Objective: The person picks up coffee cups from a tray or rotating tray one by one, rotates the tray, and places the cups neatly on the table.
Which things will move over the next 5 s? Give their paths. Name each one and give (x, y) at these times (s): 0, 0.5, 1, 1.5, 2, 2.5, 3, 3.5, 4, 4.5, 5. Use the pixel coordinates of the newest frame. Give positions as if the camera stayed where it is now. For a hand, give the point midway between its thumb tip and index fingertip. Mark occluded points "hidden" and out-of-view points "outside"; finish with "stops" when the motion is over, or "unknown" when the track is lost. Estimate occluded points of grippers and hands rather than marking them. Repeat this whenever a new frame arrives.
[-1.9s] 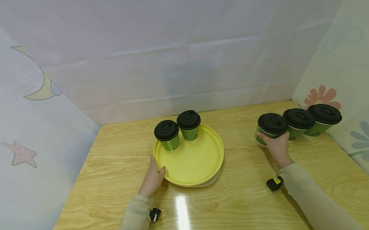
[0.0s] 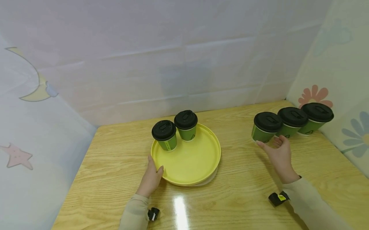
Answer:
green coffee cup with black lid: (186, 125) (186, 125) (186, 125) (186, 125) (186, 125) (186, 125) (187, 125) (191, 126) (192, 126) (197, 128) (199, 129)
green coffee cup with black lid: (165, 135) (165, 135) (165, 135) (165, 135) (165, 135) (165, 135) (166, 134) (168, 132) (169, 131) (174, 128) (176, 127)
right hand: (275, 138) (268, 139) (257, 137) (247, 136) (238, 135) unknown

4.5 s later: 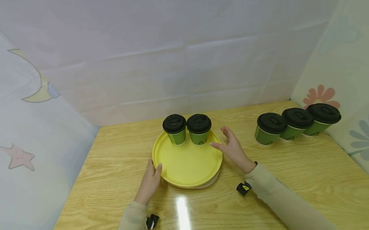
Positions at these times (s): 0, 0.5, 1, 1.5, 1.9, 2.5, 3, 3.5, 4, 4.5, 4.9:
green coffee cup with black lid: (199, 129) (201, 130) (201, 131) (203, 133) (204, 133) (205, 134) (205, 134) stops
green coffee cup with black lid: (175, 129) (178, 128) (178, 128) (180, 128) (181, 128) (182, 127) stops

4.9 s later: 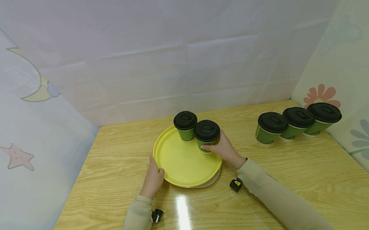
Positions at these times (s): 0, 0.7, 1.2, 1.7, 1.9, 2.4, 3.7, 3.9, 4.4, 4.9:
green coffee cup with black lid: (207, 136) (213, 133) (220, 132) (227, 132) (229, 132) (235, 131) (241, 132) (242, 133) stops
right hand: (211, 137) (216, 132) (224, 131) (231, 131) (232, 131) (239, 131) (245, 132) (246, 132) (248, 133) (249, 134)

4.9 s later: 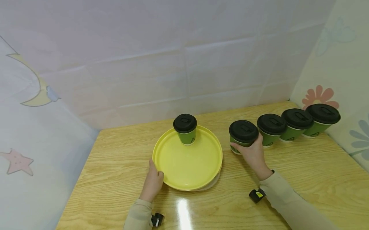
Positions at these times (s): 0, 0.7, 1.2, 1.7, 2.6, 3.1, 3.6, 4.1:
right hand: (249, 136) (251, 137) (251, 138) (249, 138) (249, 136) (249, 137) (252, 140) (256, 144)

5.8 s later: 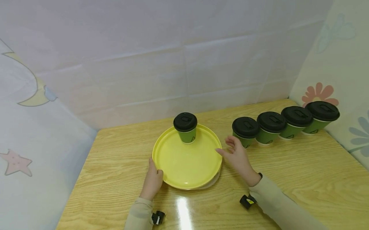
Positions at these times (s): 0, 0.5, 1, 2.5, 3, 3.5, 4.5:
right hand: (228, 143) (222, 140) (216, 136) (199, 126) (196, 122) (188, 126) (192, 124)

